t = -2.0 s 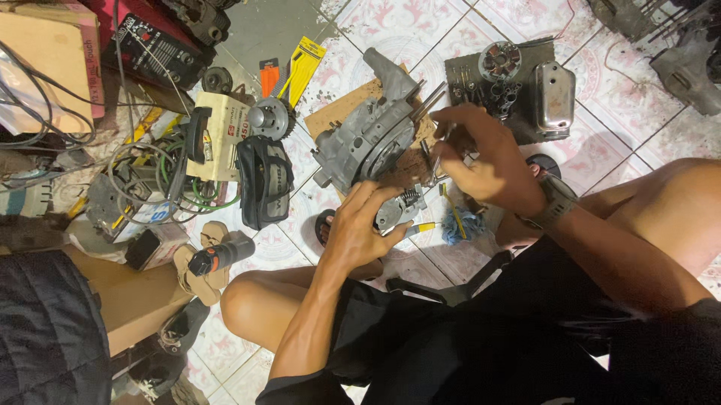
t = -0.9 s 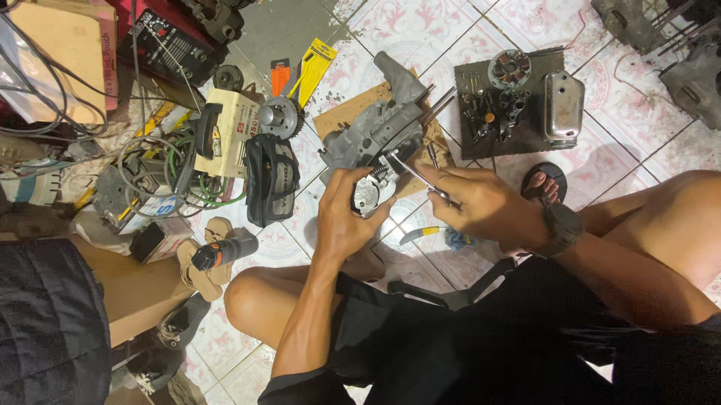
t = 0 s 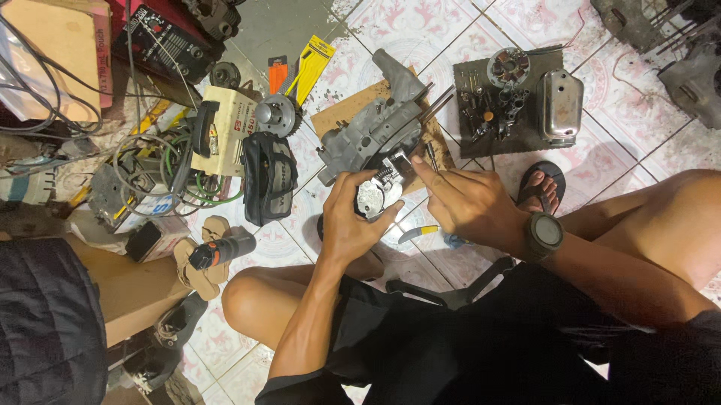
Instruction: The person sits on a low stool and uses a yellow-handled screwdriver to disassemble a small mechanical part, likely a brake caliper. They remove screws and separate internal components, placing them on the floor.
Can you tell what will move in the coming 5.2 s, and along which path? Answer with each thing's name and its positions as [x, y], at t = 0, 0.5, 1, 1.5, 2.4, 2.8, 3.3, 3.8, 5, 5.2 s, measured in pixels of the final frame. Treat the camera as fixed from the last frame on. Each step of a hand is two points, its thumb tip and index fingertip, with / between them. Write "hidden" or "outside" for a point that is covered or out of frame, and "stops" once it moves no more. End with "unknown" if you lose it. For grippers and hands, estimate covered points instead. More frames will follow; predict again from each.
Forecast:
small silver metal assembly with spring: [379, 191] [396, 201] [405, 210] [371, 189] [408, 211] [379, 192] [384, 191] [411, 210] stops
chrome wrench: [426, 178] [444, 168] [447, 159] [421, 177] [450, 156] [429, 168] [435, 175] [452, 159] stops
left hand: [399, 202]/[375, 171] [405, 218]/[397, 184] [411, 226]/[410, 194] [389, 199]/[369, 169] [411, 228]/[413, 197] [393, 206]/[378, 172] [399, 207]/[385, 173] [415, 226]/[415, 195] stops
right hand: [433, 183]/[408, 163] [445, 173]/[440, 152] [446, 148]/[441, 135] [428, 197]/[428, 192] [451, 138]/[448, 127] [434, 185]/[430, 185] [444, 186]/[438, 181] [455, 134]/[448, 124] [459, 143]/[455, 132] [457, 142]/[449, 133]

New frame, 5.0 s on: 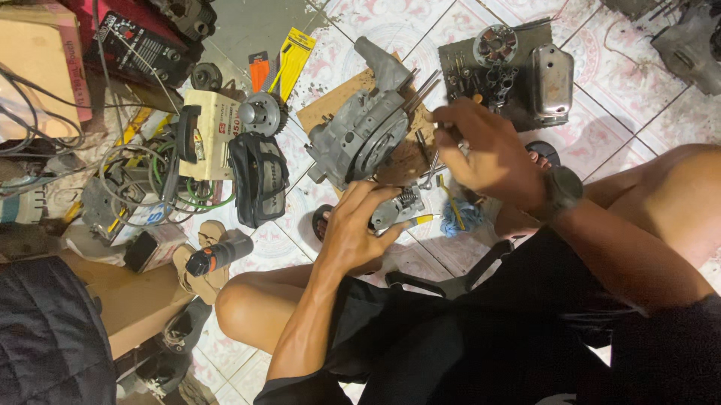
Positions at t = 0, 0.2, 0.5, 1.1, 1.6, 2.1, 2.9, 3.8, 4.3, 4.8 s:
small silver metal assembly with spring: [395, 208] [397, 209] [362, 192] [378, 193] [390, 206] [354, 188] [392, 205] [405, 222] [397, 212] [377, 189]
chrome wrench: [436, 155] [437, 155] [408, 167] [428, 162] [428, 156] [401, 174] [441, 140] [423, 147] [432, 156] [508, 70]
left hand: [401, 225]/[399, 193] [404, 224]/[401, 193] [379, 203]/[359, 173] [388, 212]/[377, 179] [398, 220]/[395, 190] [372, 197]/[348, 169] [398, 226]/[395, 189] [420, 240]/[406, 206] [410, 231]/[395, 196] [399, 202]/[371, 177]
right hand: [438, 136]/[433, 124] [436, 134]/[427, 126] [425, 178]/[412, 180] [431, 166]/[419, 149] [430, 137]/[421, 133] [413, 194]/[411, 188] [428, 143]/[419, 141] [418, 164]/[436, 169] [422, 157]/[445, 153] [520, 35]/[502, 90]

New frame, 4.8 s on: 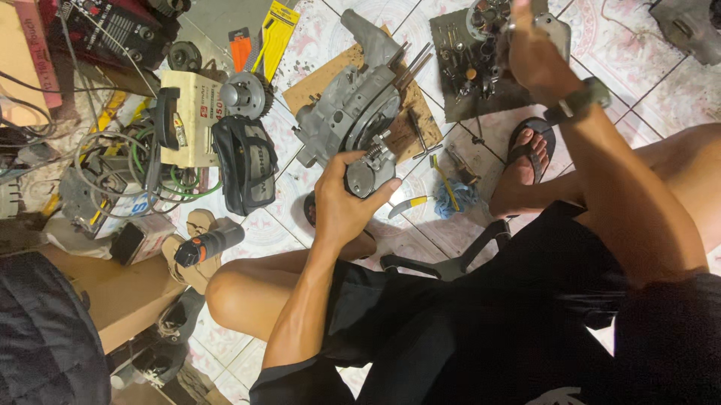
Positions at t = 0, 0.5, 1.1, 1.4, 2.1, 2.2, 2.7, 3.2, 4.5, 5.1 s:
small silver metal assembly with spring: [370, 171] [394, 158] [397, 141] [401, 136] [416, 131] [417, 133] [421, 138] [429, 132] [424, 144] [393, 171]
chrome open-ended wrench: hidden hidden hidden hidden hidden hidden hidden hidden [477, 105] [451, 63]
left hand: [394, 184]/[363, 159] [418, 172]/[386, 145] [421, 153]/[390, 126] [424, 149]/[395, 123] [437, 144]/[411, 119] [436, 146]/[411, 121] [441, 151]/[416, 126] [448, 148]/[424, 120] [444, 161]/[421, 135] [414, 190]/[388, 157]
right hand: outside/[499, 62] [477, 114]/[485, 129] [478, 113]/[479, 115] [477, 92]/[479, 92] [473, 83]/[461, 74] [474, 88]/[458, 74] [468, 104]/[466, 87] [465, 117]/[457, 98] [473, 110]/[480, 114] [442, 76]/[455, 65]

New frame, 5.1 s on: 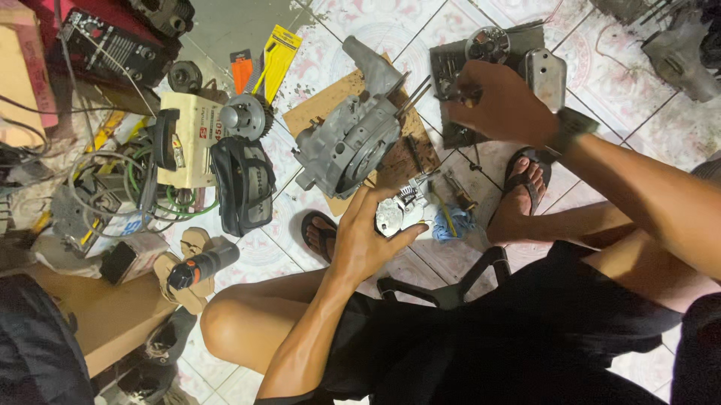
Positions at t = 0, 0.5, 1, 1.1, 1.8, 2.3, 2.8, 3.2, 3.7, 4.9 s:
small silver metal assembly with spring: [400, 210] [386, 222] [380, 215] [380, 213] [375, 214] [378, 213] [378, 212] [380, 213] [381, 213] [375, 210]
chrome open-ended wrench: [457, 98] [459, 136] [444, 181] [442, 182] [434, 185] [438, 186] [438, 185] [440, 187] [438, 189] [444, 160]
left hand: [422, 230]/[395, 195] [412, 237]/[382, 203] [407, 230]/[375, 196] [406, 227]/[374, 193] [403, 227]/[373, 193] [406, 227]/[377, 192] [404, 226]/[377, 191] [406, 228]/[380, 192] [407, 228]/[380, 193] [400, 223]/[370, 191]
right hand: [449, 110]/[462, 100] [446, 153]/[447, 138] [431, 189]/[420, 181] [431, 191]/[418, 186] [432, 188]/[415, 187] [436, 194]/[421, 193] [438, 196]/[422, 192] [432, 191]/[426, 191] [436, 200]/[430, 196] [428, 178]/[417, 178]

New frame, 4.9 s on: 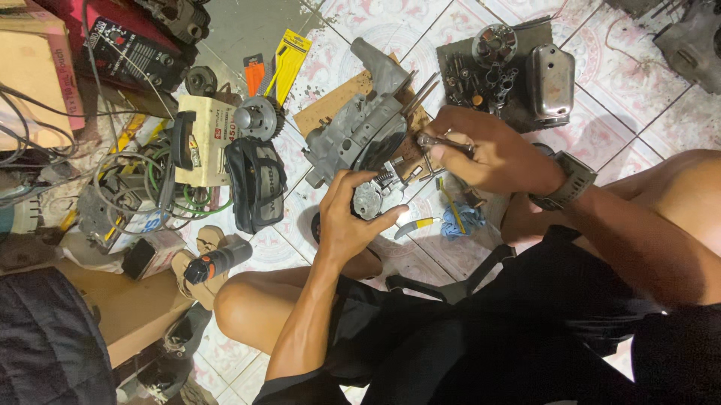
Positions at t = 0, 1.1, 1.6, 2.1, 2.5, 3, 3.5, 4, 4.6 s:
small silver metal assembly with spring: [377, 194] [365, 187] [383, 192] [394, 206] [355, 186] [375, 189] [399, 207] [344, 177] [407, 205]
chrome open-ended wrench: [443, 144] [430, 162] [436, 165] [435, 155] [421, 164] [429, 168] [438, 154] [403, 155] [443, 152]
left hand: [402, 207]/[373, 175] [392, 195]/[359, 168] [405, 207]/[379, 175] [414, 219]/[395, 188] [383, 194]/[349, 167] [395, 200]/[370, 173] [418, 218]/[400, 190] [370, 184]/[335, 163] [424, 217]/[406, 189]
right hand: [428, 162]/[418, 162] [423, 168]/[409, 160] [429, 170]/[417, 159] [429, 153]/[414, 141] [431, 171]/[421, 163] [443, 176]/[419, 166] [432, 142]/[419, 138] [425, 169]/[415, 168] [431, 138]/[419, 129]

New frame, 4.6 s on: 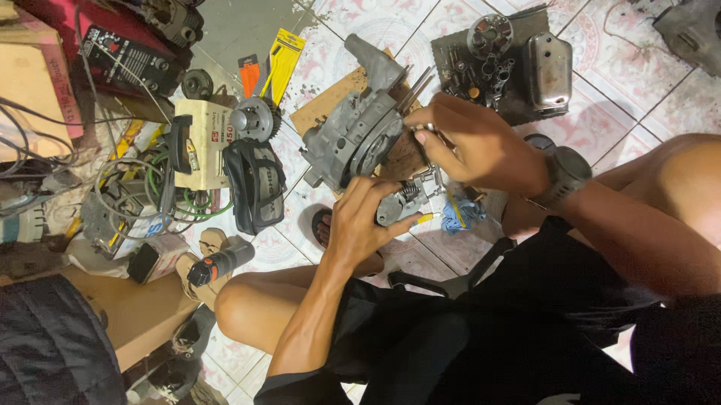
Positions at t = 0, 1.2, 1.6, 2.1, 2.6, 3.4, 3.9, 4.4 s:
small silver metal assembly with spring: [400, 202] [377, 190] [397, 201] [353, 189] [361, 184] [391, 194] [394, 198] [373, 197]
chrome open-ended wrench: [433, 149] [434, 157] [424, 147] [415, 150] [421, 159] [418, 147] [418, 143] [418, 153]
left hand: [418, 214]/[398, 187] [397, 199]/[371, 174] [415, 212]/[396, 187] [379, 192]/[345, 171] [384, 191]/[351, 168] [407, 207]/[385, 182] [410, 210]/[390, 185] [395, 204]/[367, 180]
right hand: [420, 134]/[408, 126] [428, 163]/[410, 154] [422, 144]/[402, 116] [423, 151]/[426, 165] [422, 169]/[405, 159] [411, 152]/[419, 149] [414, 150]/[417, 140] [415, 144]/[406, 141]

